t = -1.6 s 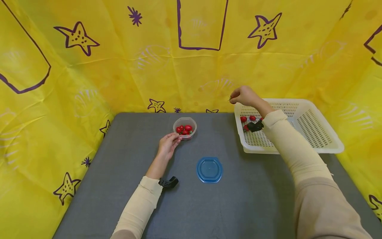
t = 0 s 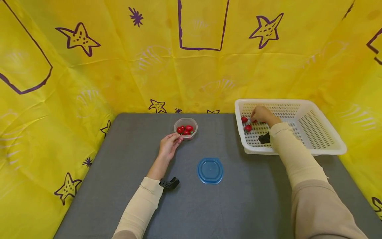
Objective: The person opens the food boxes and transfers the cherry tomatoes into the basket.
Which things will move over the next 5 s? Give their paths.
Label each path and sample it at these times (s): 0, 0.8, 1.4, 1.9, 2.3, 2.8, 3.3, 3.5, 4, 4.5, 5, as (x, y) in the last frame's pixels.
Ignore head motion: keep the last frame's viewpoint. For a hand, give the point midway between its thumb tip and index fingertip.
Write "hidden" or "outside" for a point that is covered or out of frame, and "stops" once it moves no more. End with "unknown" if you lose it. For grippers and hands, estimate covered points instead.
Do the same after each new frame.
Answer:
right hand: (251, 120) (252, 122) (248, 113) (234, 107) (223, 106) (207, 109) (197, 114) (194, 116) (185, 122) (184, 128) (183, 131)

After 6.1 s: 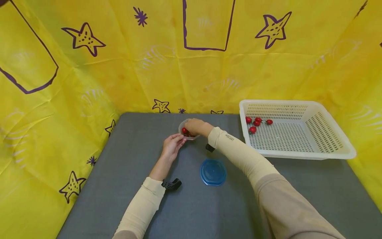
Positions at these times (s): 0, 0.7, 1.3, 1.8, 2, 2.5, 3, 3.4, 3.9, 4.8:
red cherry tomato: hidden hidden (193, 130) (198, 117) (203, 113) (218, 102) (232, 98) (242, 98) (257, 108) (266, 128)
right hand: (187, 133) (187, 132) (190, 129) (195, 119) (200, 114) (215, 104) (230, 100) (240, 100) (254, 106) (264, 126)

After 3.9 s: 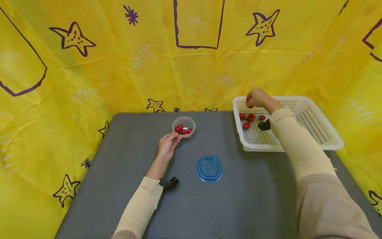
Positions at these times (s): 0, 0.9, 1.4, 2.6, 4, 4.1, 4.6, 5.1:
red cherry tomato: (249, 105) (259, 123) stops
right hand: (246, 103) (257, 122) (254, 116) (207, 105) (178, 125) (176, 126) (173, 129) (173, 131)

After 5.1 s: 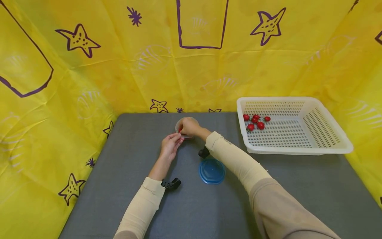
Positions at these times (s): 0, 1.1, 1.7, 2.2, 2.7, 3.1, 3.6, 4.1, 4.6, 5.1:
red cherry tomato: (181, 128) (185, 124) (190, 121) (201, 115) (216, 104) (232, 99) (248, 101) (260, 106) (263, 115) (266, 123)
right hand: (176, 132) (179, 129) (185, 126) (197, 118) (213, 107) (229, 103) (246, 103) (259, 109) (265, 119) (266, 122)

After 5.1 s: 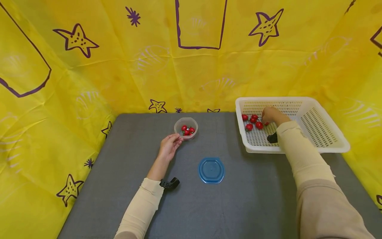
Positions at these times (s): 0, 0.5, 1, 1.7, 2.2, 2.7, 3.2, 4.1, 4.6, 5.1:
right hand: (264, 122) (261, 117) (245, 109) (222, 105) (202, 111) (189, 119) (183, 130) (182, 134) (182, 131) (182, 129)

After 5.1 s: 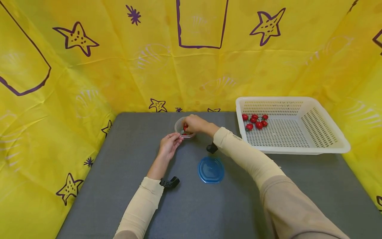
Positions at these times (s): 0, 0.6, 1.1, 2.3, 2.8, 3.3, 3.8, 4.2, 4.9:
red cherry tomato: (186, 125) (190, 121) (206, 111) (249, 94) (261, 99) (267, 107) (271, 115) (270, 121) (270, 121)
right hand: (182, 129) (187, 123) (203, 112) (248, 94) (259, 100) (266, 109) (271, 116) (270, 121) (268, 114)

